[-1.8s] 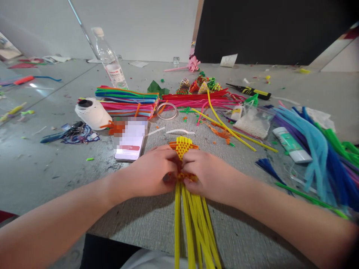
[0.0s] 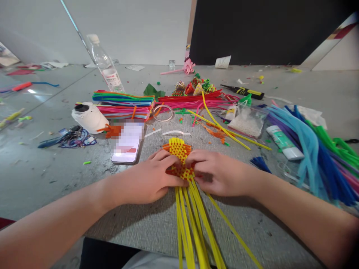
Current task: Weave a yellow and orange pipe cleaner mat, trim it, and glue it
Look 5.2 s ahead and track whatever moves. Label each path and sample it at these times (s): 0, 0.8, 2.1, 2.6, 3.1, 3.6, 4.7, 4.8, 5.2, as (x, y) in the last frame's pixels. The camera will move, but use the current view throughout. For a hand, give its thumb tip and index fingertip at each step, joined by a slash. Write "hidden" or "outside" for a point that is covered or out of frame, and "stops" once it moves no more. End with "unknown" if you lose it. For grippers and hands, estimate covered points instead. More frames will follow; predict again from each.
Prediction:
yellow and orange woven pipe cleaner mat: (181, 166) (180, 166) (180, 165) (181, 163) (181, 163) (178, 160) stops
left hand: (169, 183)/(188, 186) (170, 183)/(189, 190) (163, 180)/(183, 186) (169, 175)/(180, 176) (170, 173)/(175, 173) (166, 169)/(170, 167) (165, 153)/(169, 149) stops
right hand: (197, 179)/(199, 185) (189, 180)/(194, 184) (193, 174)/(193, 177) (190, 173)/(192, 172) (191, 166)/(192, 168) (193, 164)/(189, 165) (188, 148)/(185, 149) stops

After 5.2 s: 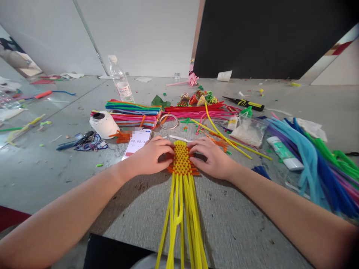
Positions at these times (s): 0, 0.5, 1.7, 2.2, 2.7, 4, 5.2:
yellow and orange woven pipe cleaner mat: (182, 165) (180, 166) (182, 162) (185, 160) (195, 156) (198, 161) (187, 169)
left hand: (171, 160)/(175, 158) (176, 178)/(173, 168) (162, 183)/(174, 180) (167, 166)/(178, 160) (197, 163)/(191, 156) (203, 169)/(202, 162) (187, 151)/(190, 151)
right hand: (191, 158)/(190, 158) (188, 170)/(189, 168) (199, 207)/(177, 187) (194, 174)/(183, 171) (231, 161)/(199, 153) (198, 162)/(197, 167) (199, 181)/(188, 184)

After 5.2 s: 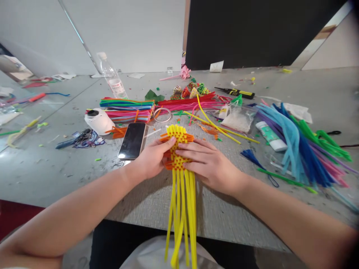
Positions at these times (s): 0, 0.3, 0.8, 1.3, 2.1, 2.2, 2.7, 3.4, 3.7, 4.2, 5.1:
yellow and orange woven pipe cleaner mat: (179, 155) (177, 153) (179, 154) (183, 154) (183, 154) (183, 154) (185, 145) (186, 144) (186, 143) (186, 143) (186, 146)
left hand: (178, 139)/(181, 139) (173, 136)/(179, 136) (174, 139)/(166, 131) (180, 160)/(182, 145) (180, 157)/(181, 142) (181, 158)/(181, 144) (183, 161)/(175, 130) (179, 154)/(169, 137) (179, 149)/(171, 142) (179, 153)/(174, 144) (181, 149)/(181, 145)
right hand: (190, 164)/(180, 168) (196, 162)/(183, 164) (185, 156)/(197, 147) (189, 156)/(195, 156) (187, 160)/(192, 157) (187, 160)/(193, 157) (191, 152)/(198, 149) (191, 152)/(199, 151) (191, 152)/(199, 151) stops

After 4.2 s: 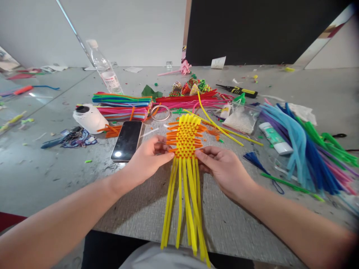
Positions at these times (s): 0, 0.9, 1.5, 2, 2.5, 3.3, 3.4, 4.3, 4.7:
yellow and orange woven pipe cleaner mat: (186, 145) (186, 148) (183, 152) (183, 152) (179, 154) (179, 155) (178, 156) (177, 152) (177, 150)
left hand: (178, 155)/(173, 145) (180, 152)/(181, 147) (180, 159)/(180, 147) (177, 161)/(176, 133) (174, 160)/(170, 130) (173, 163)/(177, 164) (172, 163)/(177, 165) (171, 162)/(174, 165) (167, 161)/(172, 167)
right hand: (193, 150)/(195, 155) (193, 153)/(197, 153) (191, 154)/(194, 154) (192, 155)/(194, 155) (194, 160)/(195, 157) (187, 164)/(184, 170) (188, 165)/(184, 170) (175, 171)/(174, 169) (176, 169)/(172, 169)

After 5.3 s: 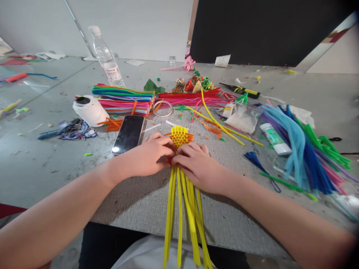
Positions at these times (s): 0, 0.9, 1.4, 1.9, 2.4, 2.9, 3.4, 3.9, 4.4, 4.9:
yellow and orange woven pipe cleaner mat: (179, 146) (180, 149) (181, 152) (181, 152) (183, 151) (180, 152) (177, 145) (178, 142) (168, 147) (173, 140)
left hand: (170, 164)/(172, 165) (176, 161)/(176, 160) (177, 162)/(175, 160) (176, 162)/(176, 160) (176, 160)/(179, 156) (173, 154)/(177, 151) (168, 145)/(173, 143) (190, 181)/(190, 164) (197, 212)/(206, 190) (187, 215)/(203, 204)
right hand: (181, 164)/(173, 168) (191, 169)/(176, 171) (196, 164)/(186, 167) (193, 161)/(191, 165) (196, 156)/(193, 159) (190, 155)/(185, 154) (188, 147)/(181, 143) (218, 121)/(221, 124) (178, 154)/(178, 144) (173, 163)/(159, 150)

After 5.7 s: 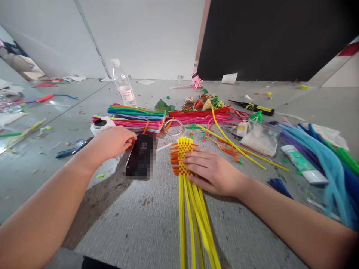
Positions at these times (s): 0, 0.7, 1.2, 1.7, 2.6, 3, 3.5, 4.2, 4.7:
short orange pipe cleaner piece: hidden (130, 143) (159, 165) (178, 186) (180, 181) (178, 180) (177, 176) (180, 184) (186, 186)
left hand: (132, 143)/(132, 146) (126, 144)/(124, 148) (157, 166)/(160, 169) (180, 195)/(177, 191) (176, 187)/(168, 189) (176, 188)/(168, 188) (183, 184)/(171, 180) (177, 188)/(171, 188) (182, 192)/(175, 190)
right hand: (190, 177)/(181, 170) (182, 198)/(186, 200) (187, 194)/(185, 198) (186, 182)/(182, 188) (187, 192)/(182, 192) (186, 185)/(181, 189) (186, 183)/(189, 179) (187, 188)/(193, 190) (194, 190)/(201, 194)

